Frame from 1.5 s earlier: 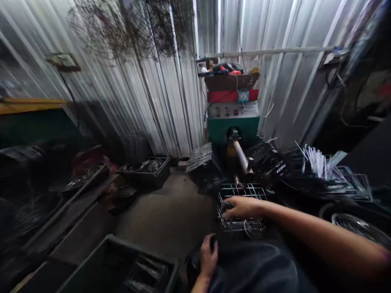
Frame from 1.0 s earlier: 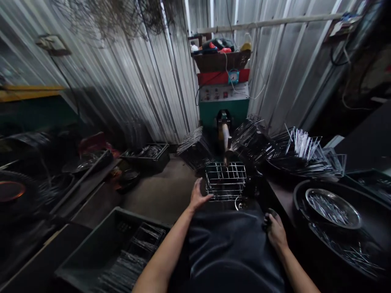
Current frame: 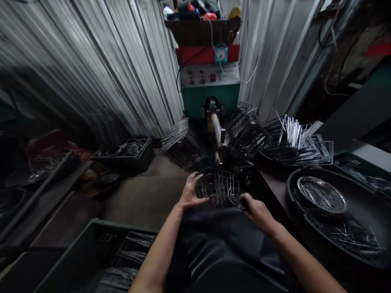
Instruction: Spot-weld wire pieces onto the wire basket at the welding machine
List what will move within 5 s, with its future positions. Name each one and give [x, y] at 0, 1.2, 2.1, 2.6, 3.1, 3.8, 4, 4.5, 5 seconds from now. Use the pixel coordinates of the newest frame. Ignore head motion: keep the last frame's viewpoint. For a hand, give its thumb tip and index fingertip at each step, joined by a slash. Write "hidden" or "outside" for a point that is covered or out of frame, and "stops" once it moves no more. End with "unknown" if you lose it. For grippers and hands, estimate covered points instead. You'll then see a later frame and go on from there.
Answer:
wire basket: [217, 188] [203, 190] [205, 191] [201, 189] [200, 186] [204, 181] [203, 181] [205, 178] [206, 172]
left hand: [208, 198]/[203, 176] [217, 202]/[218, 177] [219, 205]/[221, 179] [214, 198]/[215, 174] [210, 196]/[213, 173] [214, 184]/[215, 164] [214, 184]/[215, 164] [215, 177]/[215, 159] [215, 169]/[214, 154]
right hand: [245, 209]/[239, 201] [228, 195]/[229, 195] [229, 195]/[229, 196] [224, 195]/[219, 188] [220, 192]/[217, 191] [221, 179]/[219, 180] [221, 179]/[219, 180] [222, 173]/[221, 170] [242, 199]/[241, 198]

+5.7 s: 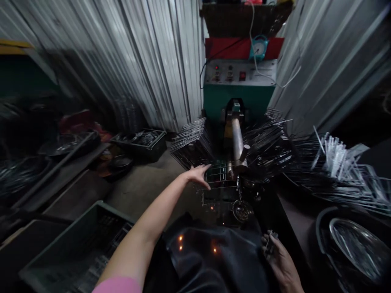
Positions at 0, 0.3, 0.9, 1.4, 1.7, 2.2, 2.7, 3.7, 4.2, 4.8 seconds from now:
wire basket: [218, 186] [217, 186] [215, 191] [217, 204] [222, 215] [234, 219] [233, 216] [237, 220] [236, 219] [231, 214]
short wire piece: hidden hidden hidden hidden hidden [248, 233] [244, 222] [242, 224] [234, 227] [226, 221]
left hand: [208, 189]/[209, 164] [208, 189]/[209, 165] [208, 189]/[207, 171] [208, 199]/[208, 178] [209, 215]/[212, 188] [224, 230]/[223, 199] [222, 228]/[220, 197] [225, 229]/[226, 198] [225, 232]/[226, 200] [219, 225]/[219, 193]
right hand: [270, 238]/[268, 234] [255, 250]/[252, 245] [287, 259]/[281, 252] outside/[354, 291] outside [247, 235]/[247, 219] [251, 225]/[242, 215] [247, 232]/[243, 223] [239, 232]/[233, 232] [233, 225]/[229, 223]

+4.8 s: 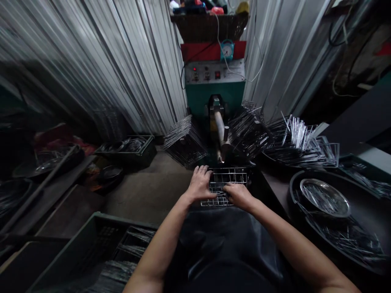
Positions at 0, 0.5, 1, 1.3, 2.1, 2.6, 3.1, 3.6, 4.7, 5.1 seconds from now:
wire basket: [224, 186] [224, 183] [226, 183] [226, 182] [230, 184] [227, 185] [226, 185] [226, 180] [225, 170] [224, 167]
short wire piece: [221, 192] [222, 186] [224, 181] [235, 188] [227, 189] [225, 192] [223, 188] [221, 183] [222, 169] [225, 166]
left hand: [215, 196]/[212, 172] [216, 191]/[213, 169] [219, 192]/[217, 171] [220, 192]/[216, 171] [224, 194]/[223, 175] [221, 194]/[220, 173] [218, 192]/[216, 171] [217, 187]/[215, 166] [219, 172]/[216, 157] [219, 168]/[216, 152]
right hand: [226, 194]/[224, 193] [228, 189]/[225, 190] [229, 186]/[224, 181] [242, 192]/[237, 193] [228, 192]/[226, 187] [231, 196]/[224, 193] [231, 193]/[224, 191] [230, 187]/[222, 185] [228, 170]/[223, 167] [232, 166]/[228, 165]

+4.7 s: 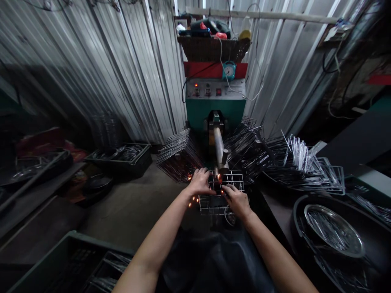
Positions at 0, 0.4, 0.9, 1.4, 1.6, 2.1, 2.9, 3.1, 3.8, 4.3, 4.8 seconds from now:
wire basket: [222, 192] [222, 188] [223, 191] [222, 203] [221, 205] [224, 202] [205, 207] [192, 205] [198, 209] [201, 204] [202, 205]
left hand: [215, 194]/[213, 176] [215, 190]/[214, 170] [216, 185]/[216, 169] [213, 203]/[213, 180] [212, 208]/[212, 184] [208, 209]/[208, 177] [207, 220]/[206, 184] [205, 219]/[208, 186] [208, 216]/[209, 183] [210, 209]/[211, 180] [210, 207]/[212, 180]
right hand: [225, 193]/[220, 188] [230, 188]/[225, 185] [230, 185]/[226, 183] [234, 204]/[225, 199] [235, 210]/[225, 204] [236, 211]/[232, 203] [243, 237]/[242, 237] stops

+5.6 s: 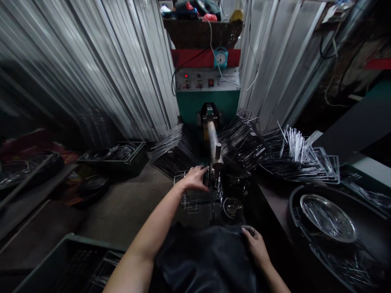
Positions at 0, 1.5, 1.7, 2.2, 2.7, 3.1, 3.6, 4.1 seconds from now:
wire basket: [199, 191] [204, 189] [202, 188] [198, 202] [198, 201] [198, 199] [200, 196] [192, 199]
left hand: [208, 192]/[208, 168] [209, 184]/[209, 166] [209, 183]/[209, 165] [204, 206]/[207, 177] [206, 202]/[208, 174] [210, 176]/[208, 172] [194, 169]/[196, 167] [180, 196]/[182, 199]
right hand: [243, 228]/[241, 229] [243, 226]/[241, 227] [243, 225]/[241, 227] [223, 176]/[220, 179] [220, 176]/[219, 180] [219, 177]/[219, 181] [222, 170]/[221, 172] [221, 178]/[222, 181]

